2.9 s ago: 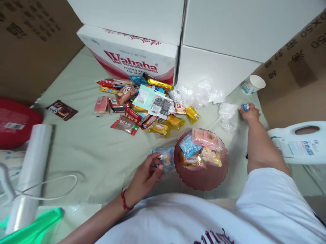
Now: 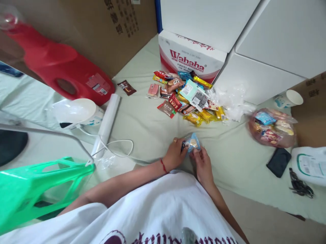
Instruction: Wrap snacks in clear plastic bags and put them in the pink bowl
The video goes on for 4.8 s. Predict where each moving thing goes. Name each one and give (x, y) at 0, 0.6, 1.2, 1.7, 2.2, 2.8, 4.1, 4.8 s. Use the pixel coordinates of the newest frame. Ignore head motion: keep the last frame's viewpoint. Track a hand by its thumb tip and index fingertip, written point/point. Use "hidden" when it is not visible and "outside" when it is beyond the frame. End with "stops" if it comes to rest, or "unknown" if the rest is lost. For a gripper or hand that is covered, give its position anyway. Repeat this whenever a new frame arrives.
wrapped light blue snack with round logo: (192, 144) (286, 133) (267, 123) stops
clear plastic bag: hidden (248, 110) (239, 113) (199, 132) (200, 137) (186, 143) (184, 149) (187, 161)
left hand: (187, 147)/(187, 142) (175, 150)/(174, 145) (167, 150)/(168, 149) (185, 144)/(184, 147) (186, 137)/(181, 139) (172, 136)/(169, 137) (160, 131)/(159, 134) (178, 164)/(187, 152)
right hand: (196, 150)/(195, 145) (288, 131)/(291, 126) (247, 111)/(246, 111) (199, 141)/(200, 142) (206, 149)/(208, 150) (202, 137)/(202, 137) (200, 175)/(194, 171) (196, 148)/(194, 145)

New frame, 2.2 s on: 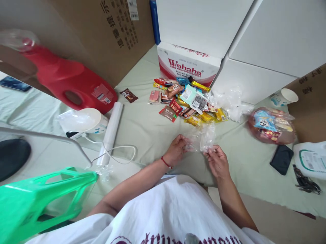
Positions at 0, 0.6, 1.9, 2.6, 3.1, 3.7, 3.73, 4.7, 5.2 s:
clear plastic bag: (202, 139) (189, 146) (186, 153) (190, 165) (194, 153) (192, 147) (193, 148) (194, 150) (182, 158)
black and white snack packet: (199, 102) (199, 102) (199, 102) (199, 102) (199, 102) (199, 102) (199, 102) (196, 103) (162, 112)
left hand: (188, 139)/(184, 141) (175, 139)/(172, 141) (163, 135)/(162, 138) (183, 166)/(190, 154) (184, 143)/(178, 151) (168, 134)/(171, 131) (174, 137)/(177, 135) (182, 147)/(185, 137) (180, 149)/(183, 139)
right hand: (209, 149)/(210, 151) (204, 138)/(203, 138) (205, 176)/(198, 173) (199, 150)/(196, 147) (208, 157)/(206, 156) (222, 150)/(230, 142) (222, 148)/(232, 138) (196, 110)/(201, 97) (171, 112)/(172, 112)

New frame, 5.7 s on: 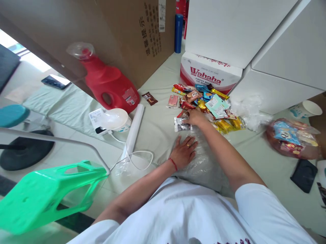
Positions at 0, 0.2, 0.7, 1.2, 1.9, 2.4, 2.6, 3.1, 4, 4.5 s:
clear plastic bag: (200, 161) (200, 161) (200, 161) (200, 161) (200, 161) (207, 154) (211, 151) (211, 146) (207, 152) (201, 151)
black and white snack packet: (182, 125) (182, 125) (182, 125) (175, 135) (202, 156) (207, 154) (207, 154) (207, 154) (206, 156) (201, 153)
brown snack packet with red edges: (183, 117) (182, 116) (186, 114) (175, 130) (202, 153) (211, 152) (211, 152) (211, 152) (209, 154) (206, 153)
left hand: (196, 152)/(199, 143) (195, 152)/(198, 144) (195, 152)/(198, 143) (195, 151)/(198, 144) (192, 148)/(196, 140) (182, 177)/(187, 167) (186, 156)/(184, 160) (183, 133)/(185, 129) (203, 150)/(202, 145) (189, 141)/(187, 146)
right hand: (183, 121)/(188, 113) (181, 124)/(183, 116) (186, 117)/(183, 113) (181, 136)/(173, 126) (207, 161)/(198, 145) (223, 176)/(217, 173) (229, 164)/(226, 165) (229, 139)/(228, 135) (215, 164)/(209, 165) (212, 167)/(209, 166)

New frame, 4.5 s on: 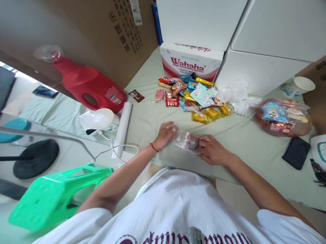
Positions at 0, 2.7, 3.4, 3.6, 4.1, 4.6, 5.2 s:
clear plastic bag: (186, 140) (301, 123) stops
clear plastic bag: (240, 105) (240, 105) (230, 94) (224, 105) (191, 138) (183, 140) (190, 141)
left hand: (176, 132)/(175, 137) (173, 151)/(179, 151) (173, 150)/(178, 153) (178, 145)/(178, 142) (182, 133)/(180, 135) (179, 133)/(181, 136) (182, 132)/(181, 136)
right hand: (200, 155)/(198, 154) (293, 120)/(296, 122) (226, 91)/(225, 94) (219, 106)/(217, 107) (202, 139)/(202, 137) (187, 139)/(183, 141) (207, 153)/(202, 152)

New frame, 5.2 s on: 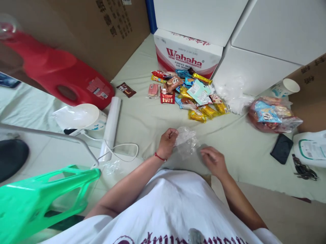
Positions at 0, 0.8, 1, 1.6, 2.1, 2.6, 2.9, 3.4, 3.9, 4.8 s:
clear plastic bag: (186, 140) (191, 137) (189, 139) (189, 143) (189, 149) (183, 143) (187, 147) (195, 142) (194, 140) (192, 147)
left hand: (179, 131)/(177, 135) (179, 136)/(177, 139) (178, 133)/(176, 140) (173, 128)/(176, 137) (171, 126)/(174, 135) (165, 142)/(156, 125) (184, 132)/(181, 121) (171, 126)/(170, 133) (172, 133)/(176, 134) (178, 156)/(176, 131)
right hand: (204, 153)/(199, 151) (211, 129)/(213, 131) (218, 132)/(218, 132) (183, 144)/(185, 149) (204, 169)/(202, 170) (195, 139)/(192, 138) (192, 142)/(188, 142) (222, 144)/(225, 139) (183, 168)/(180, 171) (231, 84)/(237, 82)

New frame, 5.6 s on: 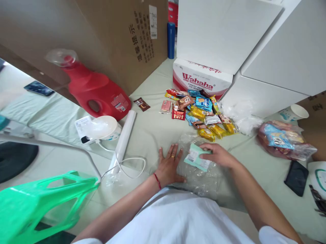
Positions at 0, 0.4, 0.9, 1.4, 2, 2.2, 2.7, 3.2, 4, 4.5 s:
clear plastic bag: (200, 166) (200, 166) (200, 166) (200, 166) (200, 166) (200, 166) (201, 166) (200, 158) (200, 158) (197, 157)
bright blue snack packet: (204, 104) (204, 104) (204, 104) (206, 163) (192, 158) (192, 161) (197, 165) (197, 165) (195, 159) (189, 156)
left hand: (185, 181)/(182, 150) (186, 182)/(182, 151) (184, 182)/(182, 152) (185, 182)/(180, 150) (185, 180)/(180, 150) (184, 181)/(180, 150) (172, 191)/(184, 176) (179, 150)/(179, 151) (184, 149)/(184, 139) (182, 144)/(181, 145)
right hand: (200, 155)/(198, 150) (210, 114)/(206, 108) (207, 105)/(203, 99) (209, 160)/(205, 159) (189, 166)/(190, 147) (189, 168)/(190, 149) (204, 199)/(197, 187) (216, 163)/(215, 168) (194, 136)/(193, 136) (189, 162)/(185, 159)

